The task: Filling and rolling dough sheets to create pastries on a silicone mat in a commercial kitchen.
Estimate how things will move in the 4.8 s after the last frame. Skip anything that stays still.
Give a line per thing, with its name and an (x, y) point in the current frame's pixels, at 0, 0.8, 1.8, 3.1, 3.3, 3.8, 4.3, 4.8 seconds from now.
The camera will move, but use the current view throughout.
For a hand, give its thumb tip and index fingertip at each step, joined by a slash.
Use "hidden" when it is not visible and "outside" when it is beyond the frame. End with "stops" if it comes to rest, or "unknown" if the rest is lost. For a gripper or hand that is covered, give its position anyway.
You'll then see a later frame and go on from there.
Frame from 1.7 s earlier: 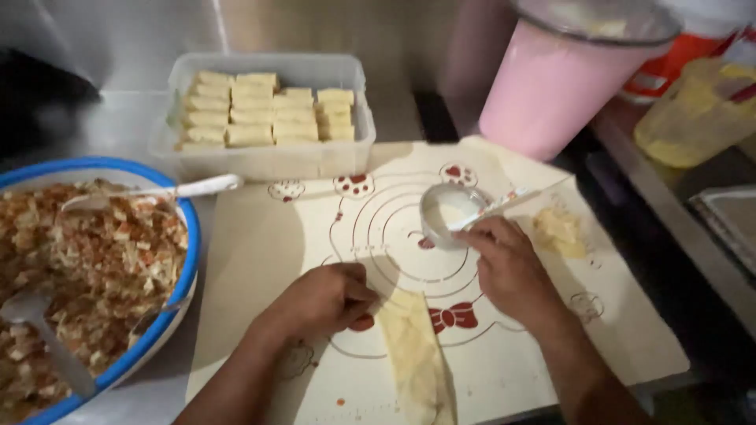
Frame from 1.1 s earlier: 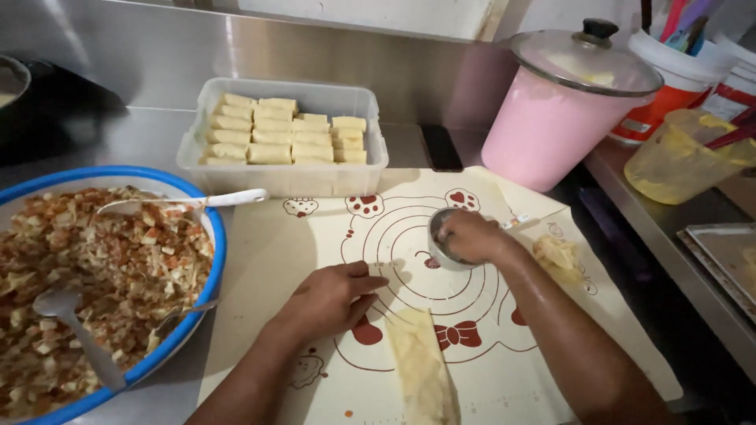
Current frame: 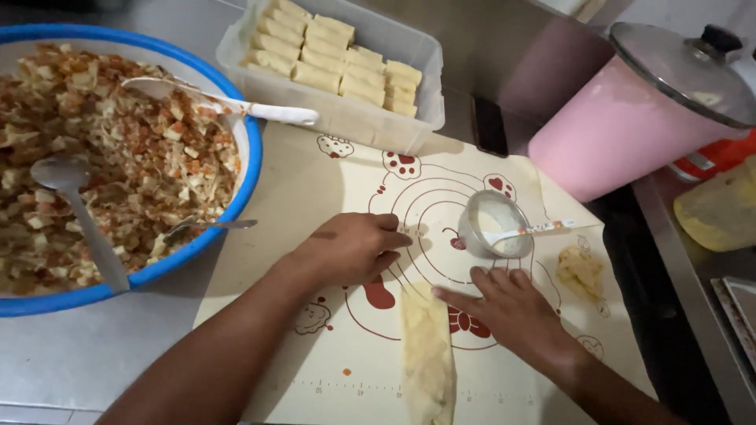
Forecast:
left hand: (391, 252)/(396, 252) (396, 251)/(406, 237) (397, 238)/(411, 220) (395, 241)/(410, 224) (398, 251)/(412, 235) (450, 265)/(472, 249) (395, 404)/(417, 375) outside/(414, 412)
right hand: (501, 299)/(437, 287) (469, 288)/(416, 276) (487, 316)/(440, 295) (476, 283)/(463, 270) (477, 307)/(433, 286) (493, 307)/(449, 284) (460, 276)/(408, 260) (505, 350)/(487, 335)

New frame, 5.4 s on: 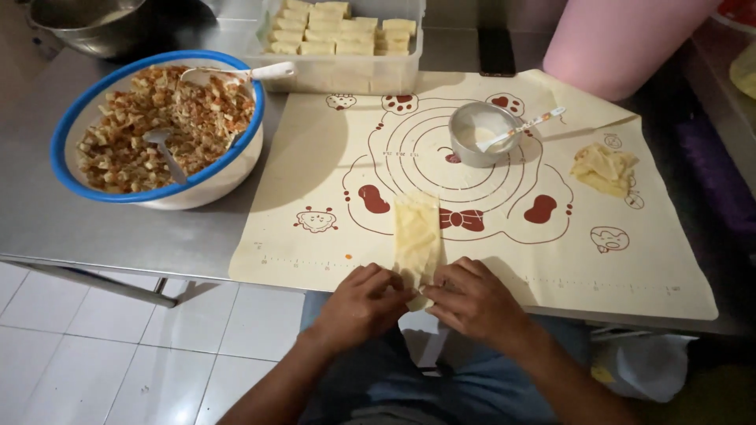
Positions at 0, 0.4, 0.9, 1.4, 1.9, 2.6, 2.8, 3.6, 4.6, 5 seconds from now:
folded dough sheet with filling (pastry roll): (417, 246) (415, 243) (412, 233) (412, 230) (411, 227) (412, 224) (412, 224) (421, 227) (416, 217) (419, 218)
left hand: (410, 301)/(412, 294) (406, 291)/(411, 278) (404, 259)/(405, 259) (405, 256)/(406, 257) (409, 265)/(415, 255) (404, 259)/(414, 236) (404, 257)/(410, 241) (405, 230)/(408, 218) (403, 220)/(401, 228) (401, 215)/(407, 203)
right hand: (428, 306)/(424, 294) (432, 295)/(430, 275) (429, 264)/(430, 254) (415, 278)/(414, 268) (423, 265)/(423, 252) (426, 262)/(420, 239) (428, 262)/(421, 238) (425, 253)/(424, 228) (431, 220)/(429, 214) (423, 236)/(416, 215)

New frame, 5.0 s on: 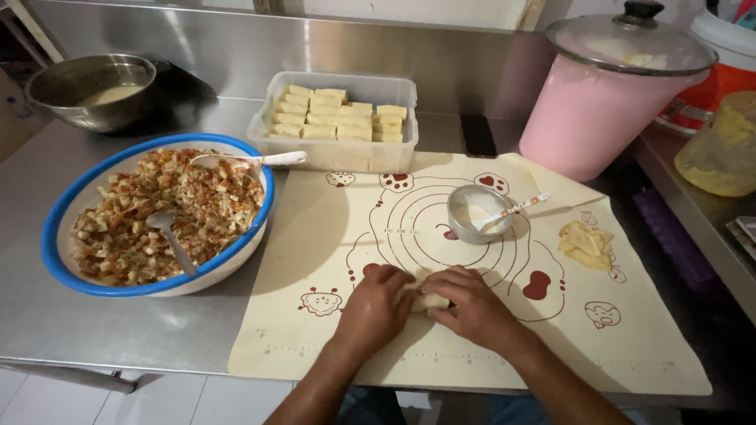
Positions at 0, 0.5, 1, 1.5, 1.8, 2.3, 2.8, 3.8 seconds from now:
folded dough sheet with filling (pastry roll): (425, 295) (424, 289) (421, 285) (422, 284) (422, 283) (423, 277) (423, 267) (417, 267)
left hand: (408, 293)/(414, 280) (413, 306)/(415, 281) (412, 296)/(410, 269) (416, 296)/(413, 273) (417, 291)/(412, 274) (421, 288)/(416, 274) (418, 279)/(417, 263) (366, 211)/(370, 199)
right hand: (429, 313)/(421, 292) (434, 296)/(429, 278) (432, 297)/(423, 272) (434, 295)/(426, 272) (430, 293)/(421, 274) (429, 293)/(423, 269) (426, 277)/(423, 261) (426, 275)/(412, 259)

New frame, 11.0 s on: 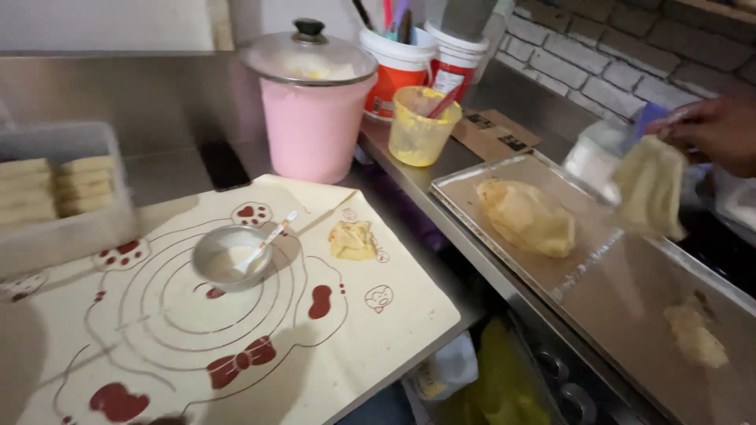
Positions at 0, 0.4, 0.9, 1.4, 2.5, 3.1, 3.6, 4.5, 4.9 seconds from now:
round thin dough sheet: (648, 187) (397, 289) (269, 399) (335, 418) (235, 398) (227, 396) (237, 397) (229, 400) (219, 392)
left hand: (243, 410)/(241, 375) (240, 424)/(275, 311) outside/(171, 373) unknown
right hand: (659, 125)/(655, 118) (432, 227)/(407, 214) (322, 334)/(303, 322) (281, 361)/(270, 358) (317, 354)/(299, 328) (274, 337)/(265, 320) (249, 325)/(240, 314) (274, 348)/(254, 331) (307, 356)/(291, 332)

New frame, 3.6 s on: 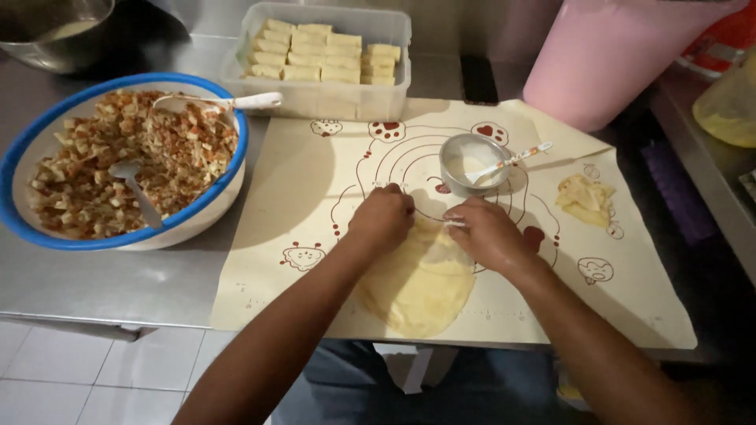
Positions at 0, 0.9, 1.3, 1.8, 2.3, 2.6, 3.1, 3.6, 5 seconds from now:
metal spoon: (136, 191) (136, 191) (136, 191) (136, 191) (136, 191) (117, 174) (84, 143) (91, 136) outside
thin metal fork: hidden hidden hidden hidden hidden hidden (201, 134) (221, 137) (330, 168)
left hand: (407, 219)/(412, 210) (394, 279)/(396, 228) (387, 289)/(375, 234) (384, 363)/(386, 289) (125, 208)/(159, 173) (169, 177)/(171, 182) (129, 150)/(135, 136) (126, 150)/(130, 129) (48, 157)/(39, 140)
right hand: (453, 228)/(447, 216) (471, 256)/(458, 235) (504, 278)/(497, 251) (434, 377)/(436, 296) (254, 205)/(224, 179) (216, 165)/(220, 178) (228, 124)/(232, 137) (241, 138)/(249, 141) (351, 162)/(336, 167)

